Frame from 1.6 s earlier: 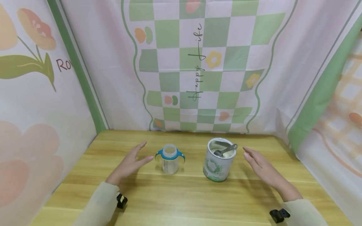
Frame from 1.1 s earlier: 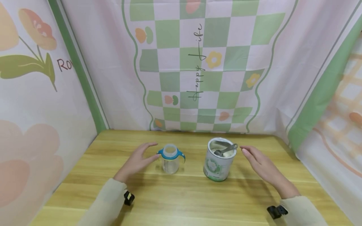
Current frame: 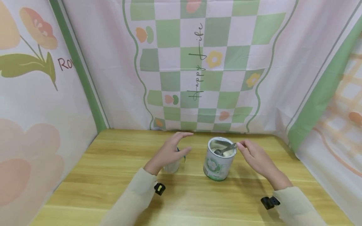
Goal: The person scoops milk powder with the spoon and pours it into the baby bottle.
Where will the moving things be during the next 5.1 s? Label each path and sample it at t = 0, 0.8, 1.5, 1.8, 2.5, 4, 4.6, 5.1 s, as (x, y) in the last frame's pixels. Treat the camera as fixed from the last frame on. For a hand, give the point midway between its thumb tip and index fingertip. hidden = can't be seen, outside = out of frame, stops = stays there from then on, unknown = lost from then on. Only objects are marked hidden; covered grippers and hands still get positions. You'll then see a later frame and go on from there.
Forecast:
metal measuring spoon: (225, 150) (225, 150) (225, 150) (225, 150) (222, 148) (219, 148) (217, 151) (220, 149)
left hand: (200, 141) (224, 147) (228, 147) (229, 151) stops
right hand: (244, 145) (241, 141) (242, 147) (242, 146) (237, 146) (229, 148) (226, 151) (230, 146)

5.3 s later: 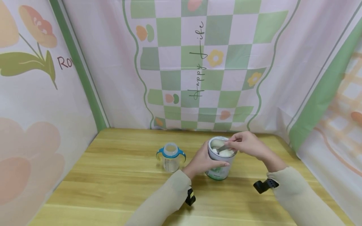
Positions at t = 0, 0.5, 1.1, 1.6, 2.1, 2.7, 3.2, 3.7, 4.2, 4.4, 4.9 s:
metal measuring spoon: (222, 148) (225, 145) (227, 145) (228, 145) (229, 144) (228, 142) (225, 139) (219, 137) (207, 137) (201, 136) (188, 135)
left hand: (231, 151) (231, 151) (231, 151) (231, 151) (229, 150) (228, 148) (222, 145) (212, 139) (200, 137) (196, 137) (183, 140)
right hand: (234, 145) (240, 143) (242, 142) (243, 143) (246, 141) (246, 138) (243, 135) (236, 134) (224, 133) (218, 132) (204, 132)

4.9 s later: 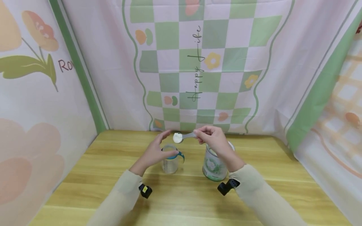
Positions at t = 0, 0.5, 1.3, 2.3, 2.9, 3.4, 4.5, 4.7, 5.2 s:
metal measuring spoon: (186, 136) (180, 137) (176, 144) (174, 149) (175, 151) (175, 151) (176, 150) (175, 149) (179, 144)
left hand: (182, 141) (177, 148) stops
right hand: (202, 133) (195, 134) (189, 140) (187, 152) (186, 157) (186, 157) (188, 155) (188, 156) (193, 147)

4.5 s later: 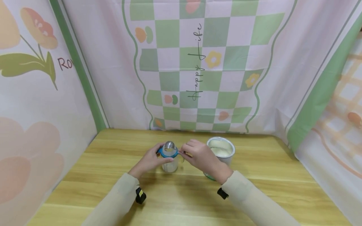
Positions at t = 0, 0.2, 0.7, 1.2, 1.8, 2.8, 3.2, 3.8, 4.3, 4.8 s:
metal measuring spoon: (175, 149) (175, 149) (179, 144) (189, 138) (201, 137) (222, 139) (225, 143) (222, 147) (218, 148) (217, 150)
left hand: (178, 150) (178, 150) (178, 150) (179, 151) (184, 146) (212, 144) (219, 147) (223, 147) (227, 149) (227, 151)
right hand: (188, 155) (188, 155) (193, 147) (205, 136) (219, 133) (239, 135) (238, 139) (233, 143) (229, 145) (226, 149)

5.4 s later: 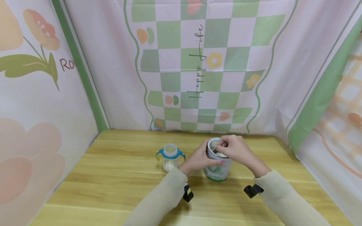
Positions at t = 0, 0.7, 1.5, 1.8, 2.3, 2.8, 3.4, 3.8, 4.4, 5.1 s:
metal measuring spoon: (215, 151) (220, 147) (229, 147) (231, 147) (230, 146) (229, 144) (226, 141) (222, 139) (211, 138) (196, 139)
left hand: (228, 151) (230, 151) (228, 150) (229, 150) (228, 150) (228, 150) (223, 145) (220, 144) (210, 141) (195, 140)
right hand: (225, 149) (233, 143) (247, 142) (249, 143) (249, 142) (247, 139) (245, 137) (240, 135) (229, 134) (213, 134)

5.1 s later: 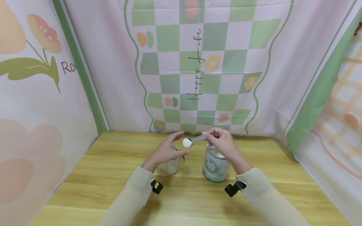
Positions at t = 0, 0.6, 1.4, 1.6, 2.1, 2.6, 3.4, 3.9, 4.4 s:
metal measuring spoon: (195, 140) (185, 141) (178, 141) (177, 142) (175, 146) (176, 149) stops
left hand: (194, 141) (184, 146) (179, 152) stops
right hand: (211, 135) (200, 136) (192, 137) (191, 138) (187, 142) (186, 150) (187, 156) stops

